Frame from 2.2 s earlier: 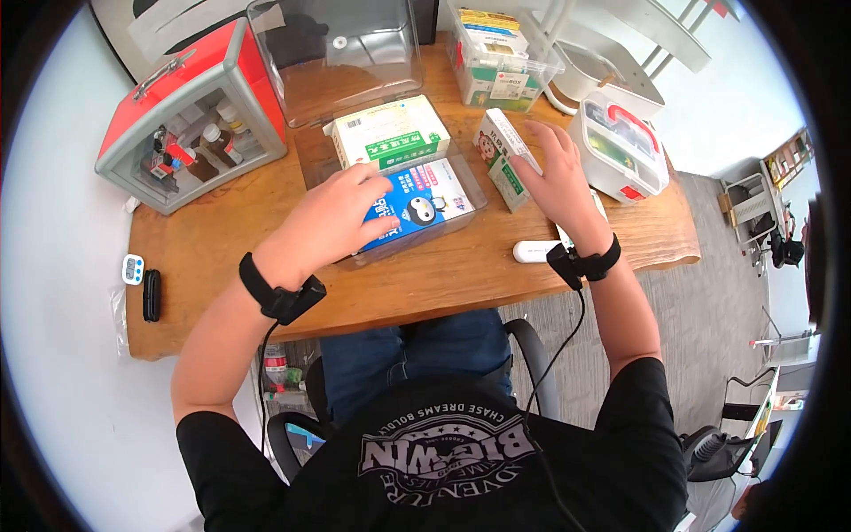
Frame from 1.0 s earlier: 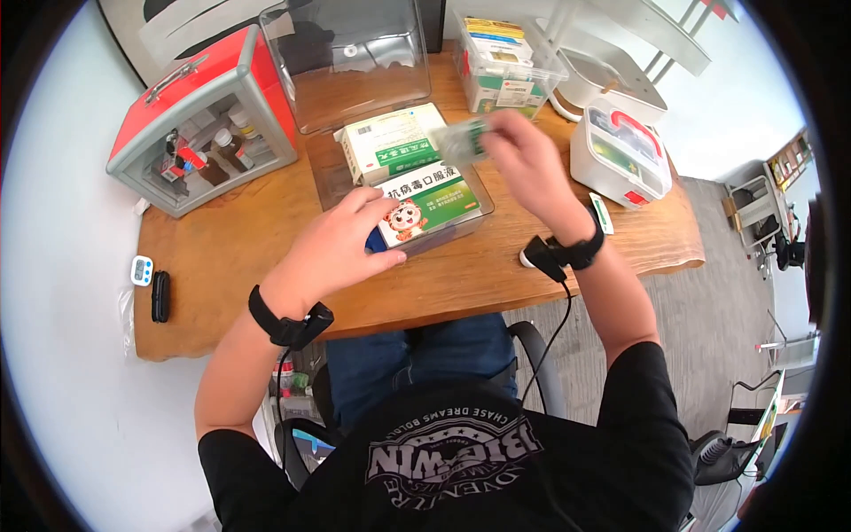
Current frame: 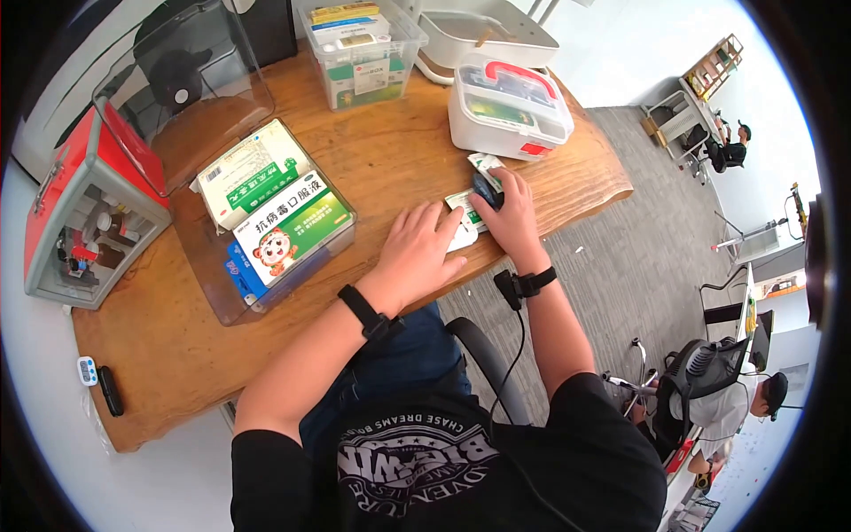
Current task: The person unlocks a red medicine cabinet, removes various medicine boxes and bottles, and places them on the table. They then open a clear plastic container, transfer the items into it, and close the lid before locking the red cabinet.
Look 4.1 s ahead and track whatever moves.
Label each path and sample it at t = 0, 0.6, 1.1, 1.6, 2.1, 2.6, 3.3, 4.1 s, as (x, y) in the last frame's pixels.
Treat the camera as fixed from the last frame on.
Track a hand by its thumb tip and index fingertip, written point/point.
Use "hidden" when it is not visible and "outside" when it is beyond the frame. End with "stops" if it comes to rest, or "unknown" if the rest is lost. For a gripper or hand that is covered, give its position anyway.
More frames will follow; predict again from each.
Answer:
green and white medicine sachets: (484, 168) (434, 175) (436, 190) (431, 204) (429, 212) (425, 233) (304, 251) (187, 212)
white oblong thermometer: (461, 237) (430, 245) (422, 245) (408, 253) (377, 268) stops
small dark blue device: (487, 189) (453, 191) (458, 187) (496, 181) stops
left hand: (458, 258)/(459, 209) (412, 261)/(403, 231) (402, 255)/(400, 241) (400, 248)/(396, 241) (400, 248)/(399, 233) (410, 243)/(397, 194) (276, 281)/(260, 264) (189, 206)/(185, 203)
right hand: (480, 194)/(494, 173) (460, 180)/(467, 167) (472, 183)/(482, 171) (491, 192)/(501, 176) (443, 211)/(462, 187) (453, 223)/(443, 211) (482, 206)/(454, 191) (442, 224)/(425, 218)

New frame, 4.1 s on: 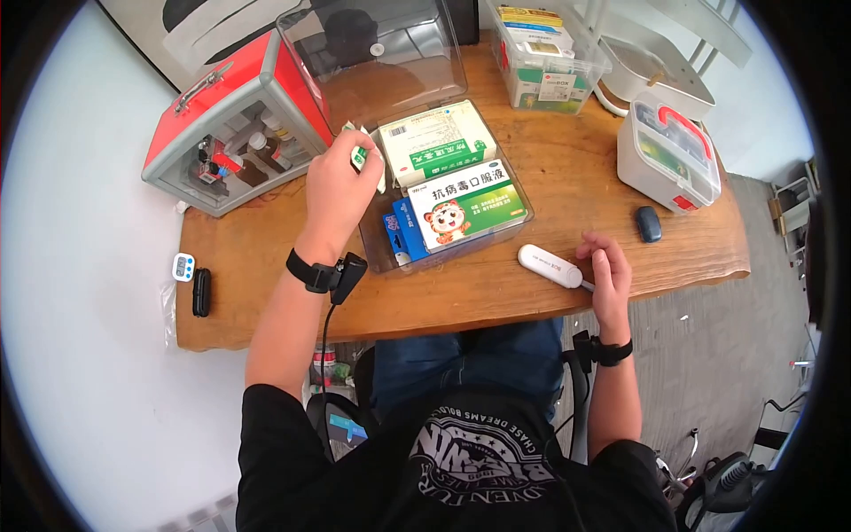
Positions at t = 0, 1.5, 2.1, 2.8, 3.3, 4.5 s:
green and white medicine sachets: (364, 157) (383, 182) stops
white oblong thermometer: (549, 266) (558, 244) (350, 187) (363, 190) (370, 178) (370, 178)
small dark blue device: (648, 223) (648, 223) (648, 223) (588, 237) (384, 229) (386, 236)
left hand: (371, 152)/(367, 148) (347, 166)/(350, 156) (344, 174)/(340, 146) (352, 175)/(345, 145) (352, 175)/(334, 140) (239, 95)/(261, 70)
right hand: (597, 248)/(583, 237) (571, 280)/(580, 255) (378, 257)/(382, 233) (582, 244)/(599, 231) (385, 245)/(395, 218) (542, 195)/(516, 172)

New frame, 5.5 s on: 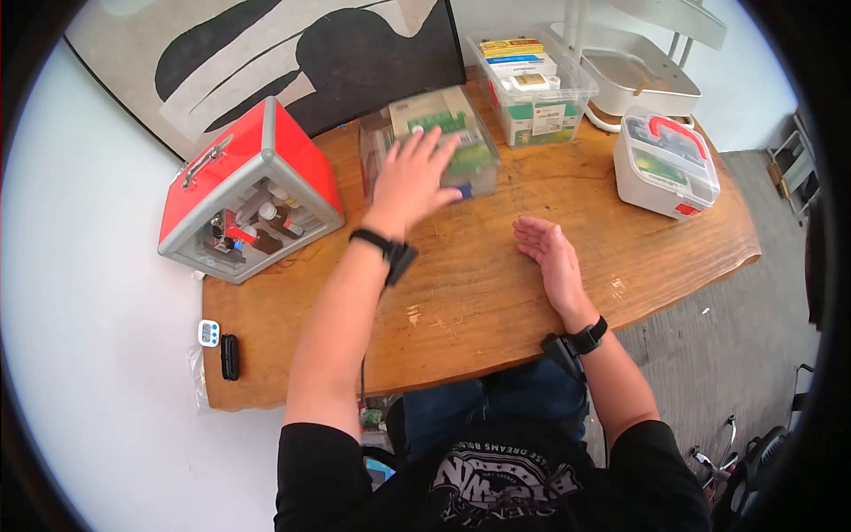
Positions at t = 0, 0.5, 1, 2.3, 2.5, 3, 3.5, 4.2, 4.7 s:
smoky clear plastic case with hinged lid: (428, 146) (444, 112) (398, 127) (376, 140) stops
clear plastic bin with red cross: (532, 90) (532, 90) (532, 90) (562, 225) (538, 310) (489, 335) (496, 342) (468, 194) (450, 197)
left hand: (455, 191)/(455, 136) (454, 140)/(461, 92) (409, 154)/(409, 105) (485, 302)/(476, 249) (450, 386)/(441, 351) (399, 417)/(391, 387) (451, 418)/(420, 369) (391, 181)/(400, 208) (354, 224)/(378, 209)
right hand: (555, 224)/(522, 220) (543, 231)/(522, 226) (552, 235)/(531, 229) (576, 334)/(618, 276) (566, 400)/(591, 345) (594, 359)/(594, 321) (556, 374)/(565, 320) (514, 143)/(551, 195) (515, 169)/(539, 204)

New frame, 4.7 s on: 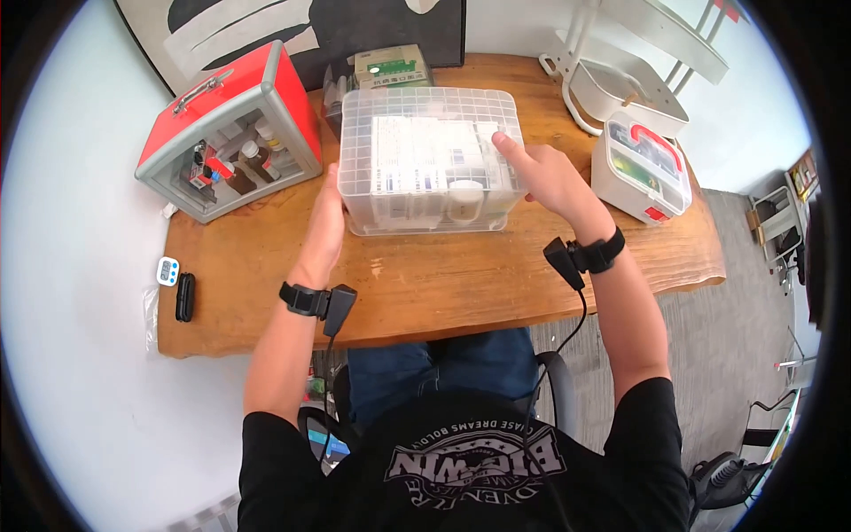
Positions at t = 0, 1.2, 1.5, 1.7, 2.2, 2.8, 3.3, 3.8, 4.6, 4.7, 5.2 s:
clear plastic bin with red cross: (429, 160) (533, 216) (514, 94) (534, 70) (523, 62) (519, 93) stops
white medicine box with blue picture: (396, 157) (396, 157) (396, 157) (396, 157) (396, 157) (384, 159) (391, 160) (382, 162) (374, 161) (376, 160) (393, 172)
white medicine box with blue picture: (458, 181) (458, 181) (458, 181) (458, 181) (458, 181) (458, 181) (452, 179) (439, 185) (440, 156) (439, 155) (469, 173)
green medicine box with yellow flowers: (548, 199) (548, 199) (548, 199) (548, 199) (548, 199) (548, 199) (515, 223) (485, 231) (528, 200) stops
small white medicine box with barcode: hidden (512, 172) (512, 172) (512, 172) (512, 172) (512, 172) (492, 177) (470, 165) (490, 165) stops
left hand: (335, 165)/(359, 159) (425, 376)/(408, 260) (392, 181)/(342, 79) (377, 151)/(359, 132) (375, 168)/(370, 151) (391, 185)/(382, 156) (389, 175)/(382, 149) (381, 175)/(371, 150) (392, 190)/(377, 157) (392, 192)/(378, 159) (368, 174)/(368, 151)
right hand: (497, 135)/(514, 177) (677, 316)/(641, 247) (633, 173)/(632, 138) (630, 147)/(625, 122) (602, 85)/(596, 86) (574, 60)/(585, 59) (507, 163)/(501, 174) (466, 173)/(484, 154) (405, 207)/(444, 153) (404, 212)/(436, 152) (446, 216)/(481, 155)

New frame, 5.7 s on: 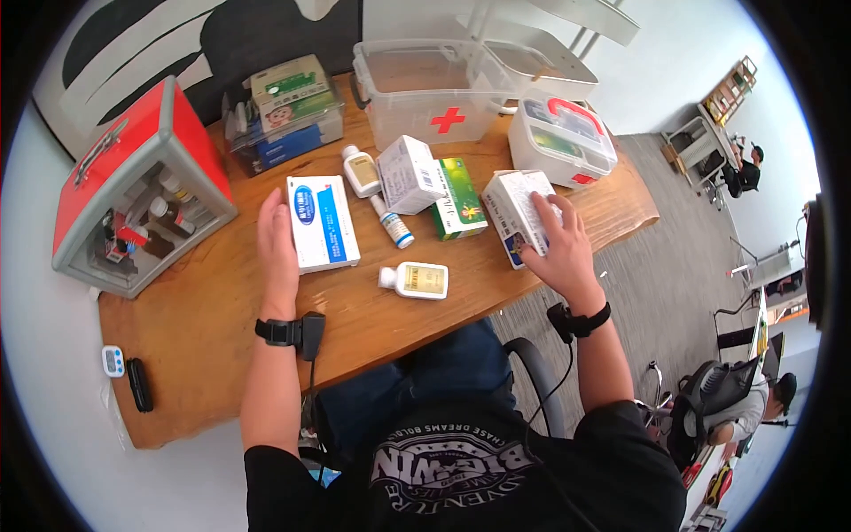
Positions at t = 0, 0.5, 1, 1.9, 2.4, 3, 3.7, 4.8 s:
white medicine box with blue picture: (516, 218) (518, 215) (523, 212) (529, 203) (533, 207) (540, 244) (513, 246) (392, 82)
left hand: (277, 206)/(280, 191) (254, 212)/(264, 196) (254, 212)/(268, 200) (244, 236)/(250, 219) (314, 233)/(317, 216) (482, 223)/(478, 196) (479, 257)/(454, 186) (428, 139)/(409, 96)
right hand: (531, 247)/(539, 195) (524, 238)/(561, 186) (523, 234)/(550, 187) (530, 250)/(540, 216) (535, 244)/(549, 198) (564, 274)/(550, 222) (537, 282)/(527, 209) (398, 96)/(414, 78)

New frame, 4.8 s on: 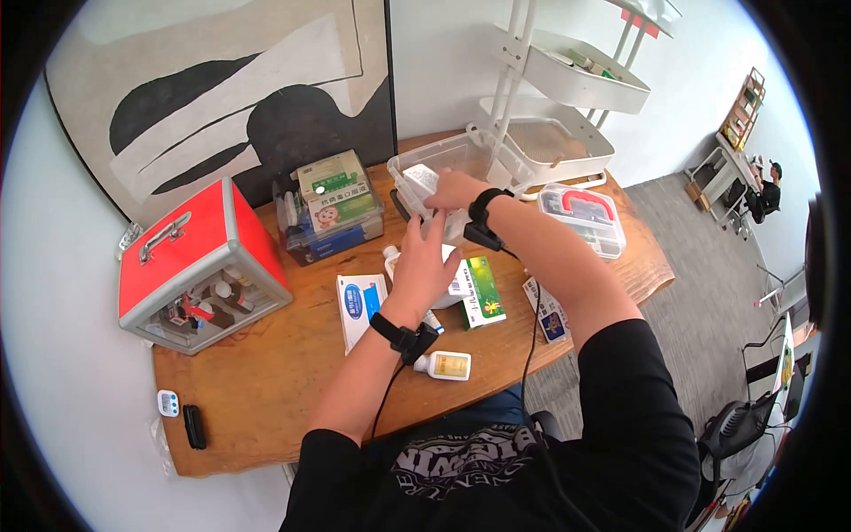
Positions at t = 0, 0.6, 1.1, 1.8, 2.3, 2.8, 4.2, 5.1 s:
white medicine box with blue picture: (424, 184) (419, 205) stops
white medicine box with blue picture: (547, 309) (547, 309) (547, 302) (565, 323) (560, 322) (560, 311) (424, 199) (459, 203)
green medicine box with yellow flowers: (480, 291) (480, 291) (480, 291) (480, 291) (480, 291) (480, 291) (480, 291) (502, 322)
left hand: (454, 251)/(438, 213) (420, 233)/(420, 219) (506, 302)/(505, 272) (533, 331)/(534, 315) (530, 328)/(525, 322) (528, 318)/(527, 310) (329, 362)/(328, 354) (460, 350)/(453, 331)
right hand: (430, 199)/(444, 177) (494, 201)/(498, 197) (559, 329)/(570, 298) (582, 339)/(585, 309) (578, 341)/(579, 305) (575, 330)/(576, 297) (435, 179)/(445, 162) (512, 344)/(521, 314)

